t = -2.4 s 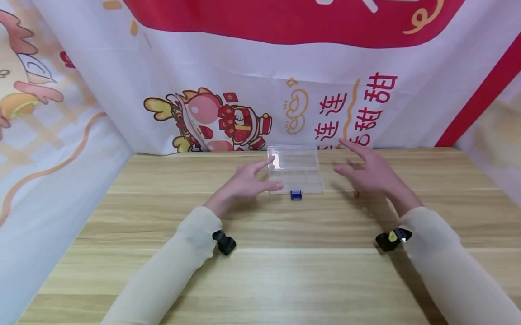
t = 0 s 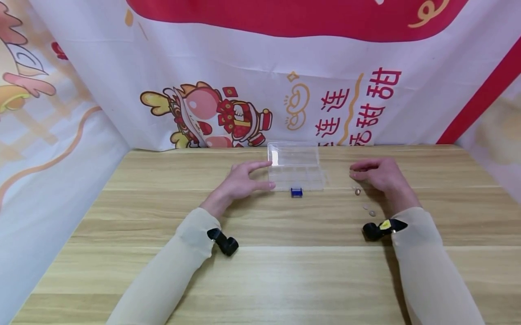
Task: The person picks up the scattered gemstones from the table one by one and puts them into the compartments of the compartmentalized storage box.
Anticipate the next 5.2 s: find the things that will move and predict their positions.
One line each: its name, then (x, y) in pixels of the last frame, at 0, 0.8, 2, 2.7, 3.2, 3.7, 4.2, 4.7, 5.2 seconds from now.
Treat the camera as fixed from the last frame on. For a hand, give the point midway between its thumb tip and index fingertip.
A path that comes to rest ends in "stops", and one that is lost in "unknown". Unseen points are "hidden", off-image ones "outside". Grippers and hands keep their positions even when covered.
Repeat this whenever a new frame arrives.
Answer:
small pale gemstone: hidden (352, 175) (352, 166) (350, 164) (343, 163) (328, 167) (322, 169) (318, 169) (315, 170)
right hand: (346, 169) (347, 169) (344, 163) (344, 162) (338, 162) (324, 166) (316, 168) (313, 168) (311, 169)

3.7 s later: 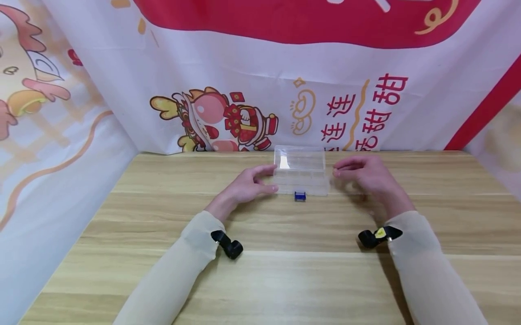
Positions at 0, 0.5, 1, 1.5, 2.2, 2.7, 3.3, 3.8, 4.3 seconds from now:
small pale gemstone: (334, 172) (327, 173) (323, 174) (320, 174) stops
right hand: (329, 170) (322, 172) (318, 172) (316, 173) stops

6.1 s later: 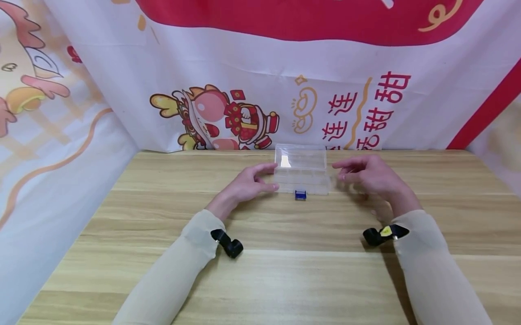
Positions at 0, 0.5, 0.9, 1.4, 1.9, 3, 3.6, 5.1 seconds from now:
small grayish gemstone: hidden hidden hidden hidden (373, 186) (369, 181) (361, 172) (351, 163)
right hand: (332, 172) (342, 170) (355, 169) (364, 176) (367, 183) (365, 180) (356, 171) (346, 161)

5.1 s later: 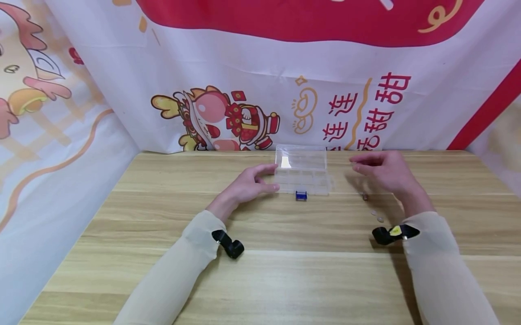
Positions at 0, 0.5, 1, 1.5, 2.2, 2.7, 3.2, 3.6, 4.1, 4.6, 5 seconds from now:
small grayish gemstone: (352, 163) (342, 165) (332, 165) (322, 163) (311, 167) (310, 169) (310, 172) (310, 173) stops
right hand: (346, 162) (338, 163) (328, 164) (319, 163) (309, 167) (307, 169) (306, 171) (307, 173) stops

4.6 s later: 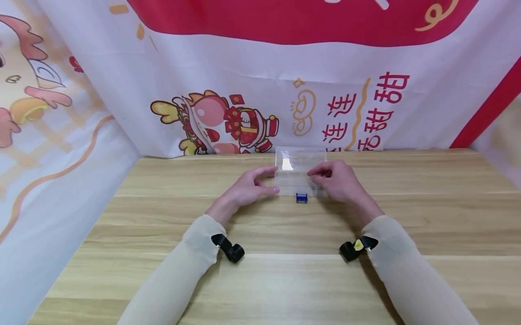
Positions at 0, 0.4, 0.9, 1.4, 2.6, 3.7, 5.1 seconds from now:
right hand: (306, 177) (306, 177) (306, 177) (306, 177) (306, 175) (343, 169) (359, 196)

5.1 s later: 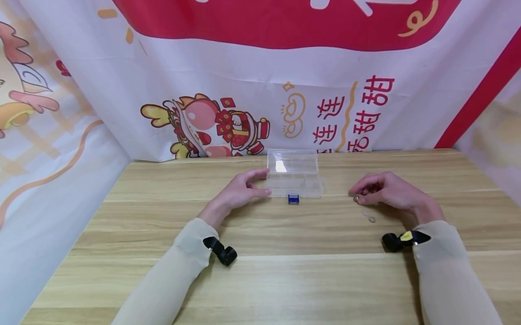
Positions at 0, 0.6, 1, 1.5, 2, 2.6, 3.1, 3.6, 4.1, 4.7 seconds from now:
small shiny brownish gemstone: (356, 199) (354, 196) (353, 190) (353, 184) (352, 178) (345, 174) (336, 167) (324, 166) (314, 168) (302, 167)
right hand: (349, 196) (349, 195) (348, 186) (349, 181) (346, 176) (339, 172) (330, 166) (319, 165) (310, 166) (299, 166)

